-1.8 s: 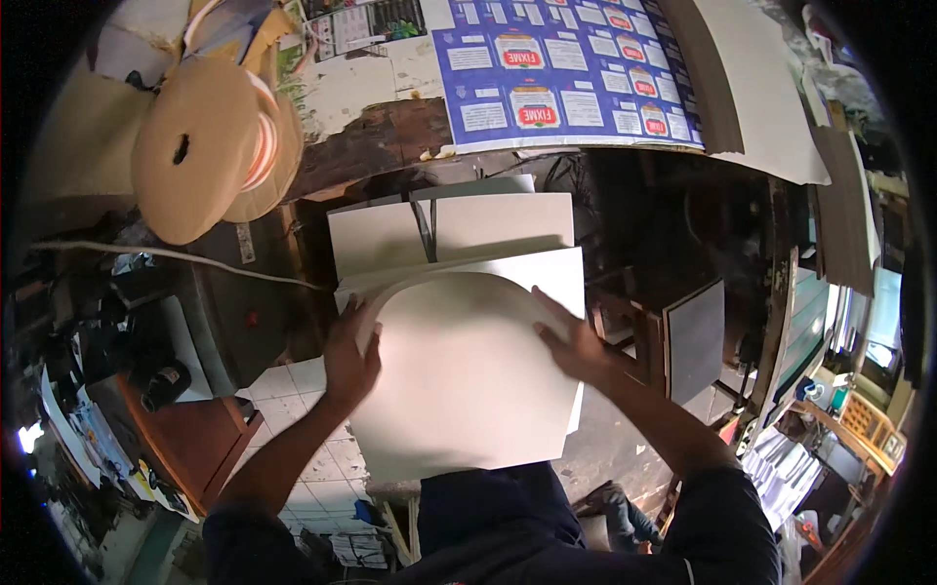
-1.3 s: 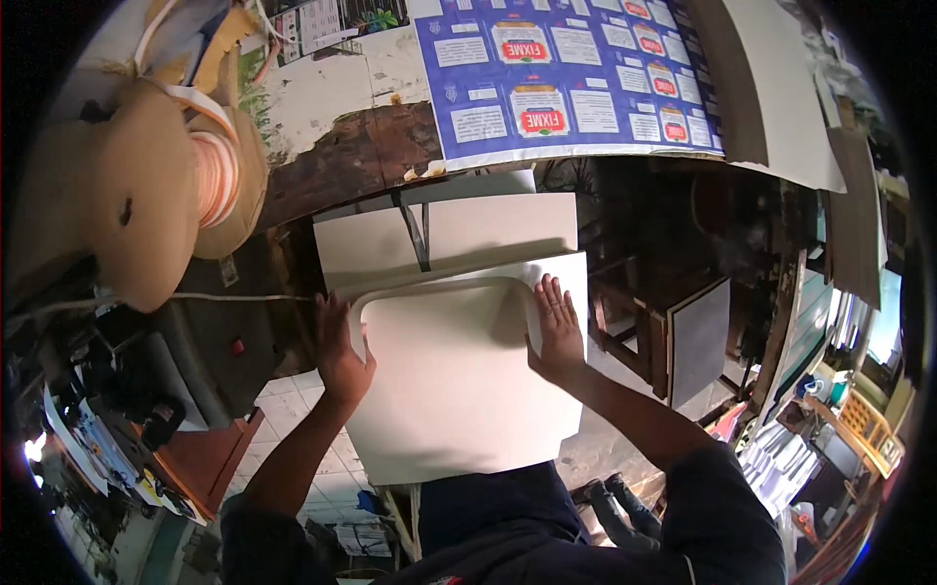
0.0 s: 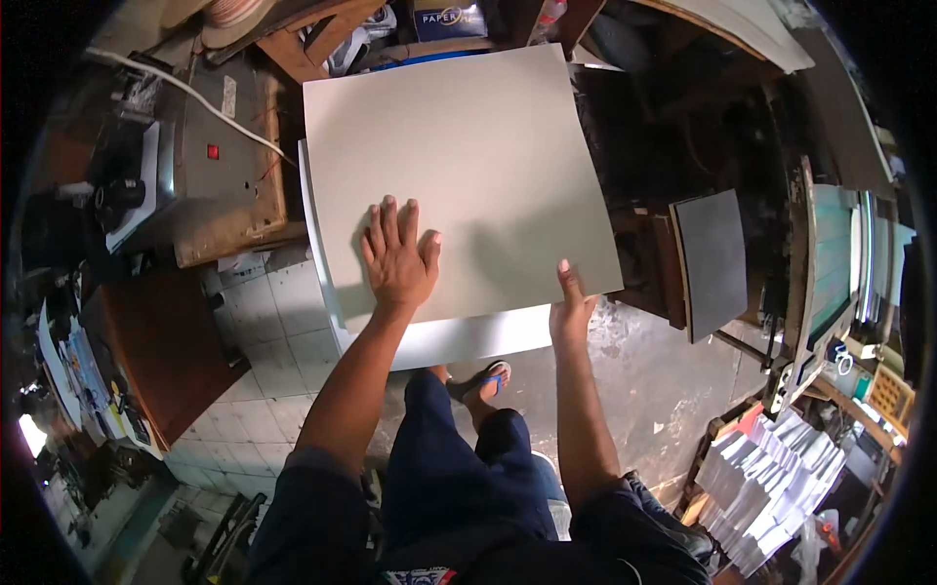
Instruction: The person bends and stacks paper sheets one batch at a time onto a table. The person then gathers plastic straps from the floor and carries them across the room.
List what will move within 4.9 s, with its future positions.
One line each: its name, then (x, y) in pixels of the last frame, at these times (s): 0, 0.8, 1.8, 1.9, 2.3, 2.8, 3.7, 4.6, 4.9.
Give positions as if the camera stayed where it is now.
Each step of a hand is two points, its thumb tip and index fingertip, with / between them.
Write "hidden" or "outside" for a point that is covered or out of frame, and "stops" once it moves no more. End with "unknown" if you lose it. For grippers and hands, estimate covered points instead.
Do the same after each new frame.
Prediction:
batch of large paperboard sheets: (457, 190) (438, 189) (461, 208) (455, 212) (608, 271) (798, 104) outside stops
left hand: (437, 235)/(412, 202) (413, 242)/(388, 211) (339, 254)/(310, 253) (306, 273)/(316, 292) (376, 307)/(406, 325) unknown
right hand: (563, 266)/(584, 246) (601, 251)/(582, 236) (645, 265)/(612, 284) (656, 272)/(622, 294) (798, 326)/(781, 358) (892, 315)/(877, 297) (790, 73)/(802, 69) (759, 346)/(755, 359) (765, 381)/(753, 392)

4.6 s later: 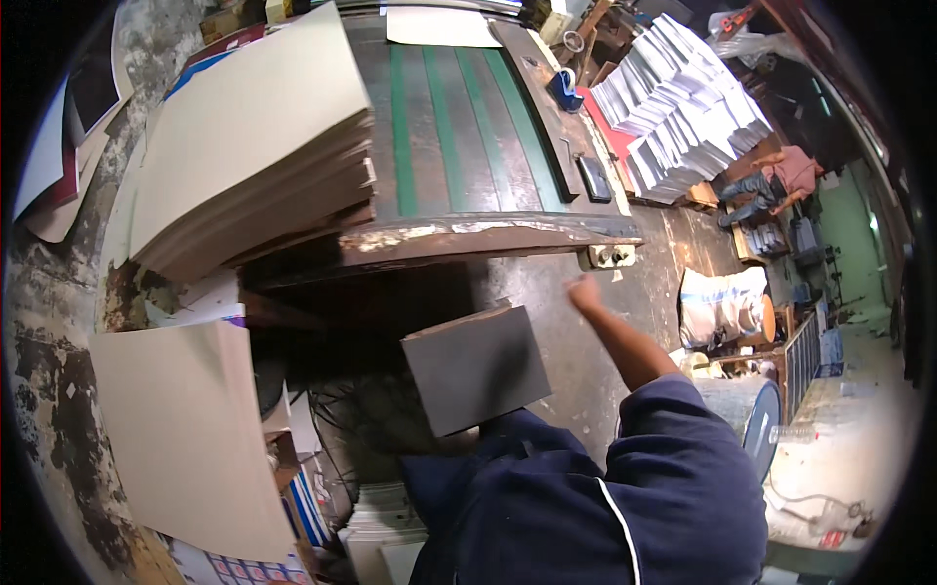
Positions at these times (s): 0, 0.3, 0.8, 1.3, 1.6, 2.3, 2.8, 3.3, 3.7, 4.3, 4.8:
batch of large paperboard sheets: (401, 565) (401, 565) (401, 565) (455, 561) (452, 557) (436, 564) (435, 562) outside (408, 580) outside outside
left hand: outside (452, 553)/(430, 568) (512, 559)/(495, 576) outside/(519, 584) (523, 579)/(522, 576) outside outside outside outside outside outside
right hand: (566, 281)/(578, 279) (602, 250)/(609, 261) (533, 309)/(537, 326) (517, 511)/(500, 493) (505, 500)/(502, 486) (491, 509)/(488, 497) (482, 511)/(485, 498) (516, 576)/(494, 580) outside (487, 569)/(482, 555) (471, 567)/(469, 544)

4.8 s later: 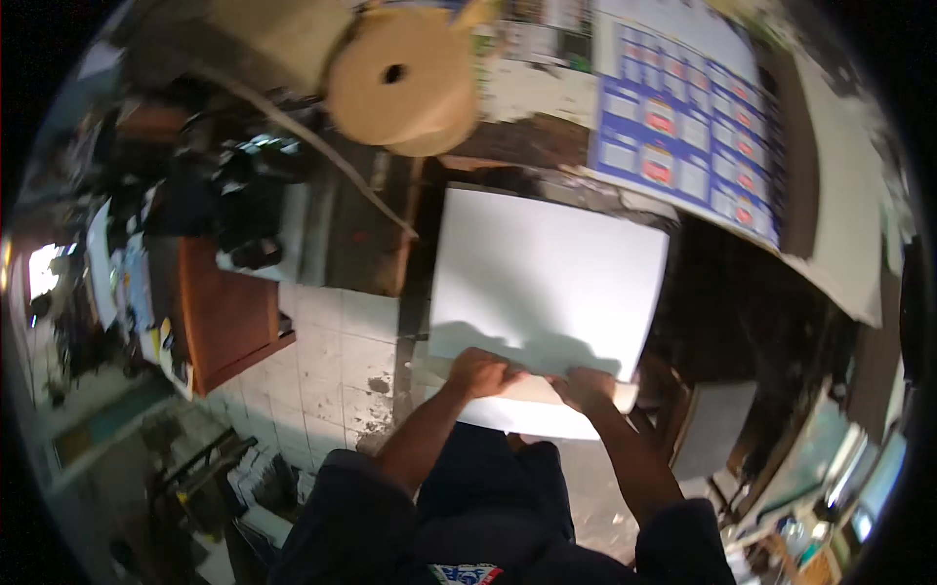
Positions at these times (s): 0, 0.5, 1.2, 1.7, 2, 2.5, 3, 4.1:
batch of large paperboard sheets: (542, 300) (547, 314) (533, 355) (530, 346) (544, 334) (544, 309) (522, 339) (543, 354)
left hand: (525, 374)/(506, 366) (560, 396)/(520, 384) (529, 274)/(495, 263) (468, 259)/(466, 244) (476, 264)/(470, 240) (477, 271)/(474, 240) (423, 340)/(416, 330) (525, 370)/(519, 342)
right hand: (550, 379)/(573, 382) (616, 374)/(635, 382) (595, 292)/(616, 285) (636, 306)/(634, 291) (621, 306)/(626, 283) (607, 321)/(626, 283) (611, 369)/(628, 363) (592, 438)/(631, 423)

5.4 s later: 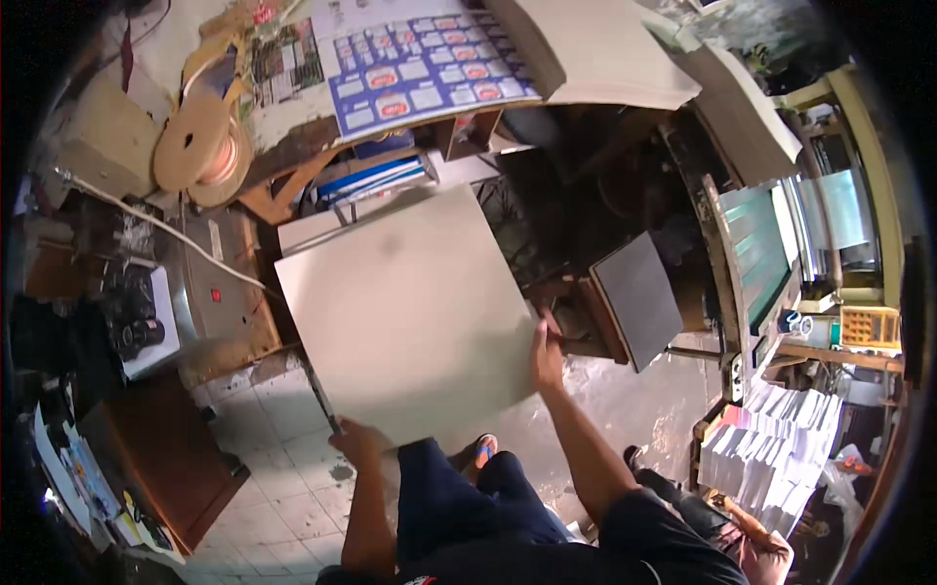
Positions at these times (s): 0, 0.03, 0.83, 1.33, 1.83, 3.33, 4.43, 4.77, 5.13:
batch of large paperboard sheets: (410, 314) (400, 318) (720, 187) (760, 59) (597, 39) (613, 44) stops
batch of large paperboard sheets: (373, 216) (373, 216) (373, 216) (373, 216) (373, 216) (373, 216) (398, 307) (428, 305) (409, 294)
left hand: (333, 422)/(335, 439) (330, 425)/(332, 442) (344, 464)/(360, 337) outside outside (482, 363)/(452, 349) (388, 426)/(349, 413) (424, 414)/(419, 395) (396, 372)/(383, 357)
right hand: (534, 320)/(525, 339) (538, 327)/(521, 353) (806, 238)/(774, 231) (847, 222)/(830, 174) (598, 79)/(580, 96) (621, 318)/(618, 309) (519, 342)/(521, 349) (534, 331)/(541, 332) (467, 344)/(477, 325)

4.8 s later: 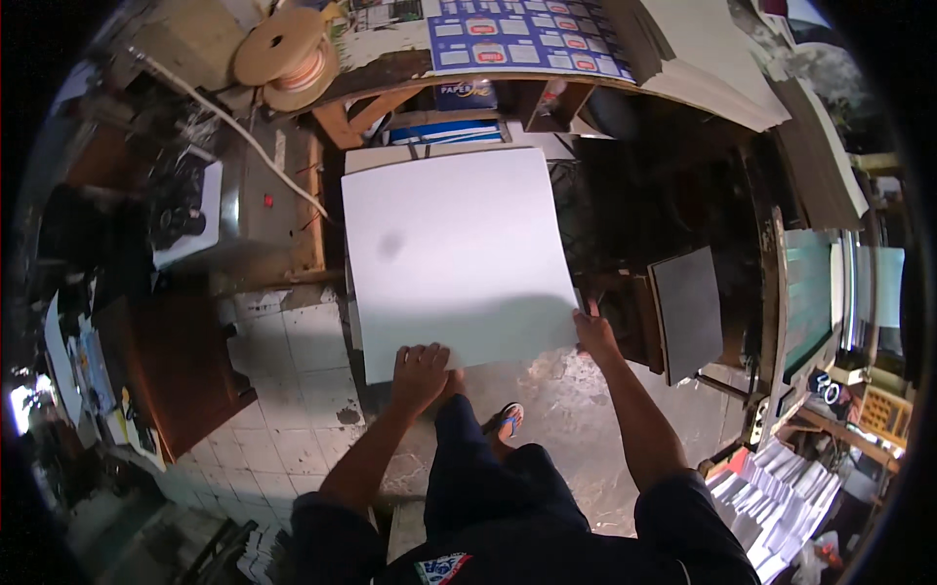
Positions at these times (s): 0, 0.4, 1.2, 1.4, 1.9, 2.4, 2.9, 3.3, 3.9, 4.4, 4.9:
batch of large paperboard sheets: (458, 260) (451, 256) (415, 176) (415, 157) (402, 216) (398, 216) (393, 141) (399, 142) (426, 259) (427, 309) (425, 320)
left hand: (432, 374)/(432, 352) (414, 319)/(403, 302) (429, 314)/(404, 316) (425, 296)/(399, 304) (380, 173)/(349, 194) (324, 199)/(318, 202) (354, 214)/(348, 190) (346, 210)/(339, 185) (366, 401)/(339, 376) (335, 386)/(331, 378) (422, 372)/(424, 364)
right hand: (559, 311)/(565, 314) (493, 305)/(506, 286) (469, 304)/(497, 296) (472, 288)/(499, 279) (431, 163)/(470, 178) (514, 190)/(515, 192) (477, 202)/(476, 173) (482, 209)/(483, 173) (539, 374)/(550, 345) (535, 355)/(533, 340) (537, 350)/(549, 336)

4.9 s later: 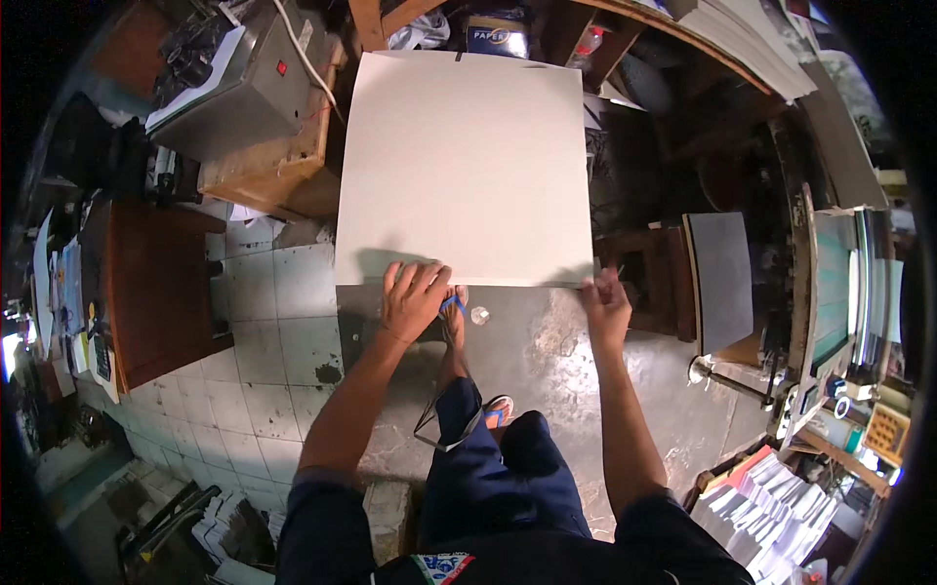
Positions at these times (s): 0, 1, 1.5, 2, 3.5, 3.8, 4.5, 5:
batch of large paperboard sheets: (466, 173) (462, 161) (484, 190) (488, 157) hidden (741, 15) (693, 16) (709, 29)
left hand: (441, 284)/(445, 272) (453, 247)/(435, 241) (369, 266)/(366, 279) (307, 217)/(325, 246) unknown
right hand: (584, 282)/(597, 272) (488, 251)/(503, 239) (595, 256)/(608, 249) (669, 171)/(645, 205) unknown

